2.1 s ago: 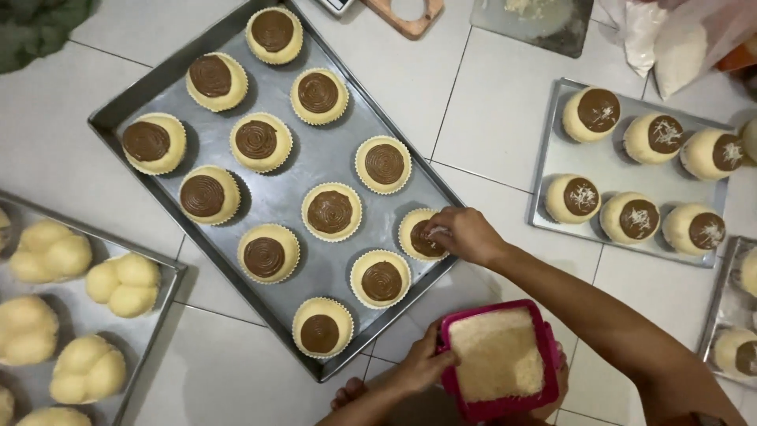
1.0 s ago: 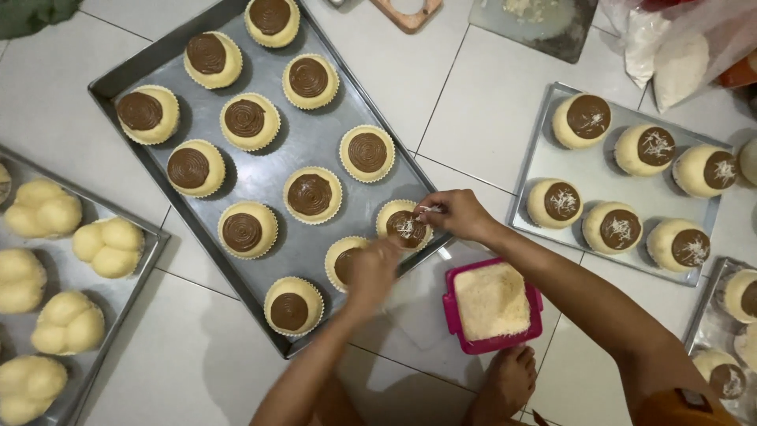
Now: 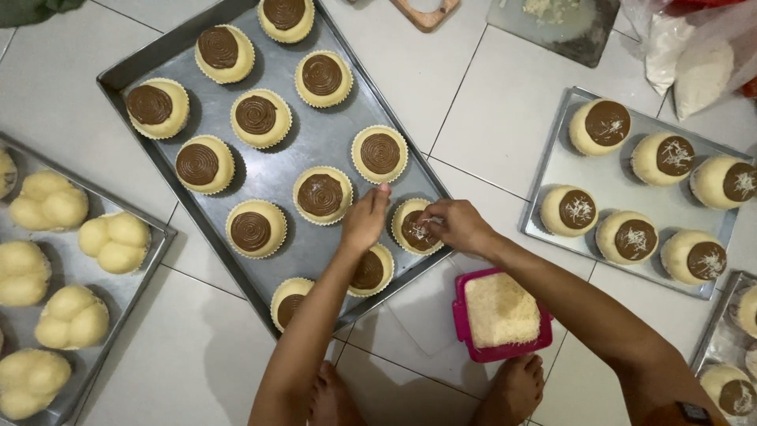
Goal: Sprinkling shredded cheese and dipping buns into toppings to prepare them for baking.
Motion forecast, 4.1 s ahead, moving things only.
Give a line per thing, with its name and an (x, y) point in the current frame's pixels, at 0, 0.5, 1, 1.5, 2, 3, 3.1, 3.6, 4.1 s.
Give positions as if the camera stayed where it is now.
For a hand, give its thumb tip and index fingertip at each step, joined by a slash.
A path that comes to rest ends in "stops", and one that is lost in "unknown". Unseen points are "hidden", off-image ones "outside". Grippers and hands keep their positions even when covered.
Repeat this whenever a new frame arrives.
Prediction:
left hand: (383, 187)/(389, 199) (283, 240)/(306, 231) (246, 249)/(270, 238) (232, 250)/(255, 238) (224, 251)/(249, 239) (379, 286)/(390, 287) (425, 314)/(428, 312) (470, 326)/(455, 317) (446, 326)/(442, 321)
right hand: (429, 230)/(424, 225) (403, 160)/(397, 153) (387, 147)/(384, 140) (323, 194)/(314, 190) (338, 209)/(329, 207) (464, 277)/(460, 265) (499, 288)/(495, 278) (506, 304)/(500, 297) (511, 307)/(498, 296)

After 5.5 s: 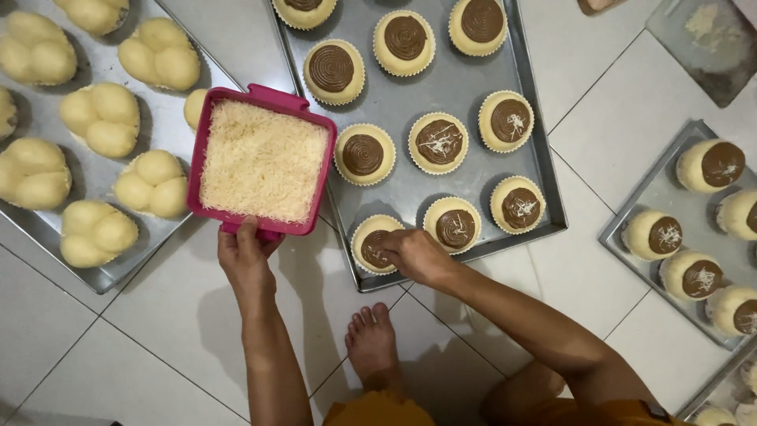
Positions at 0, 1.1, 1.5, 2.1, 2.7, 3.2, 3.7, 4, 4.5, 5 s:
pink container of shredded cheese: (264, 161) (258, 157) (256, 157) (304, 160) (265, 146) (259, 144) (291, 135) (357, 146) (341, 141) (317, 86)
left hand: (248, 216)/(247, 214) (245, 213)/(244, 211) (245, 211)/(243, 211) (287, 209)/(284, 210) (250, 200)/(248, 200) (247, 198)/(245, 198) (268, 188)/(266, 189) (328, 194)/(323, 192) (294, 195)/(294, 189) (250, 146)/(255, 149)
right hand: (385, 254)/(383, 255) (394, 197)/(375, 188) (367, 148)/(360, 141) (321, 156)/(310, 150) (365, 117)/(359, 107) (375, 143)/(364, 137) (371, 124)/(352, 107) (391, 136)/(383, 140) (557, 156)/(560, 136) (501, 154)/(513, 139)

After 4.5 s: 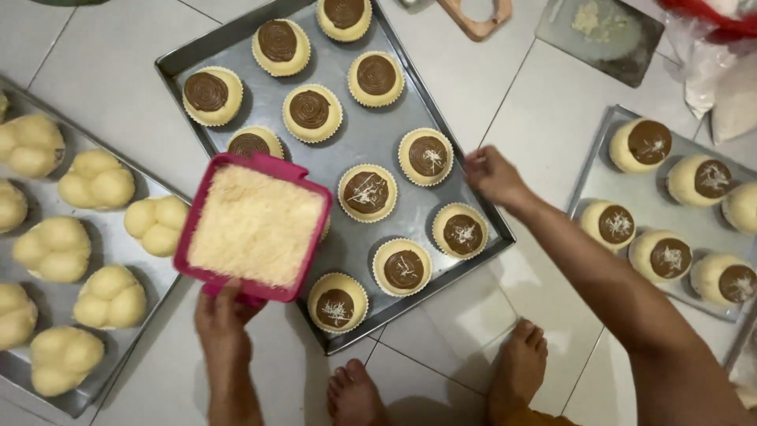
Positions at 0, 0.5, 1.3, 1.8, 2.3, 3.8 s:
pink container of shredded cheese: (254, 227) (196, 197) (283, 164) (253, 171) (304, 174) (349, 195)
left hand: (231, 284)/(234, 277) (164, 260)/(174, 258) (259, 213)/(254, 212) (231, 224)/(229, 220) (290, 223)/(285, 221) (332, 282)/(336, 246)
right hand: (469, 180)/(469, 161) (428, 187)/(436, 170) (416, 125)/(397, 106) (397, 135)/(392, 133) (339, 189)/(316, 165) (384, 189)/(370, 183)

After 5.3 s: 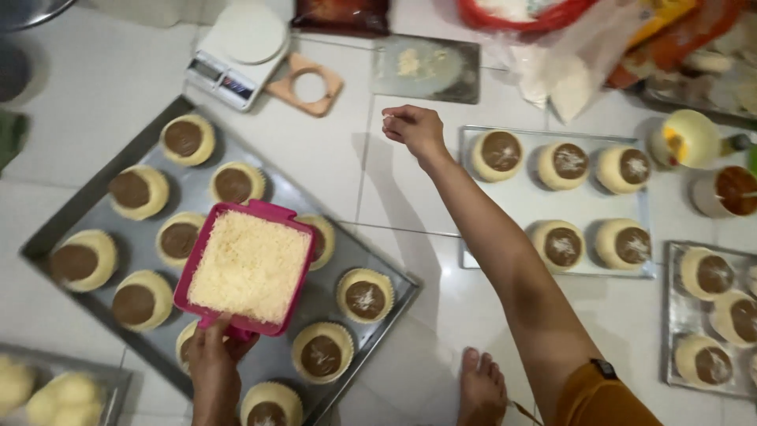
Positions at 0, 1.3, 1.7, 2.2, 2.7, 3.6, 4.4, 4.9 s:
pink container of shredded cheese: (247, 267) (103, 307) (88, 316) (80, 326) (117, 307) (24, 368) (41, 364) (125, 321)
left hand: (221, 318)/(230, 316) (89, 370)/(103, 363) (79, 377)/(94, 370) (73, 388)/(87, 375) (111, 357)/(121, 355) outside/(41, 424) (43, 422)/(55, 418) (106, 377)/(115, 376)
right hand: (389, 122)/(384, 116) (251, 169)/(238, 171) (176, 212)/(174, 211) (192, 219)/(184, 216) (124, 298)/(103, 292) (137, 270)/(128, 268) (136, 287)/(128, 282) (127, 330)/(91, 321)

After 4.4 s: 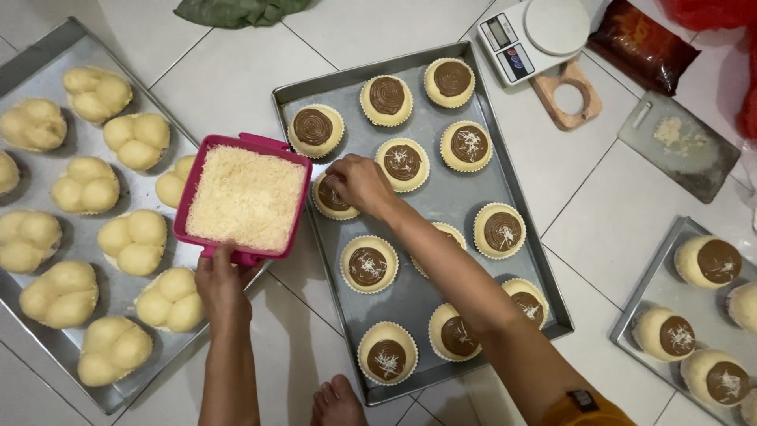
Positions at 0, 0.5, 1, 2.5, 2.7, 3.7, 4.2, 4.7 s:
pink container of shredded cheese: (244, 198) (316, 205) (295, 198) (237, 193) (239, 193) (344, 184) (338, 176) (328, 168)
left hand: (226, 244)/(227, 245) (285, 241)/(282, 242) (276, 239)/(276, 241) (230, 248)/(237, 249) (231, 250)/(237, 247) (324, 230)/(323, 234) (310, 229)/(312, 226) (302, 225)/(304, 223)
right hand: (334, 183)/(329, 175) (318, 215)/(301, 191) (300, 194)/(296, 186) (404, 87)/(396, 85) (410, 86)/(397, 83) (350, 183)/(344, 176) (466, 54)/(463, 49) (477, 74)/(475, 64)

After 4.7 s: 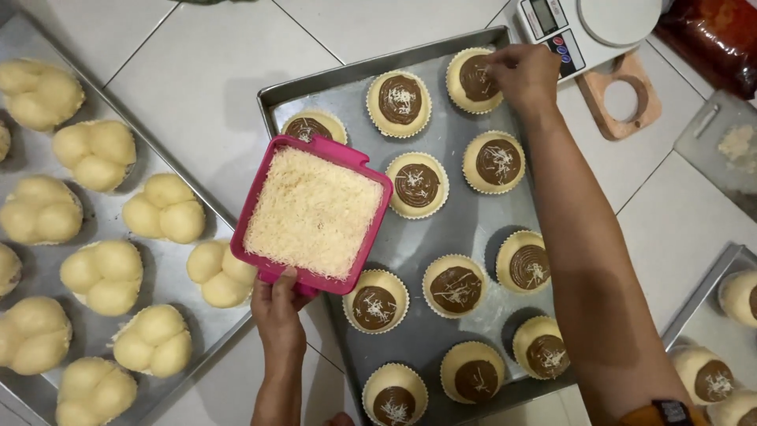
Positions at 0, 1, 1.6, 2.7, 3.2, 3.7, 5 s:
pink container of shredded cheese: (312, 214) (357, 246) (466, 274) outside outside stops
translucent plastic lid: (515, 402) (515, 402) (515, 402) (515, 402) (515, 402) (515, 402) outside
left hand: (286, 271)/(290, 264) (298, 287)/(303, 276) (374, 289)/(373, 277) outside outside (493, 398)/(529, 405) outside
right hand: (494, 72)/(492, 59) (516, 265)/(513, 258) (620, 312)/(610, 299) outside outside outside outside

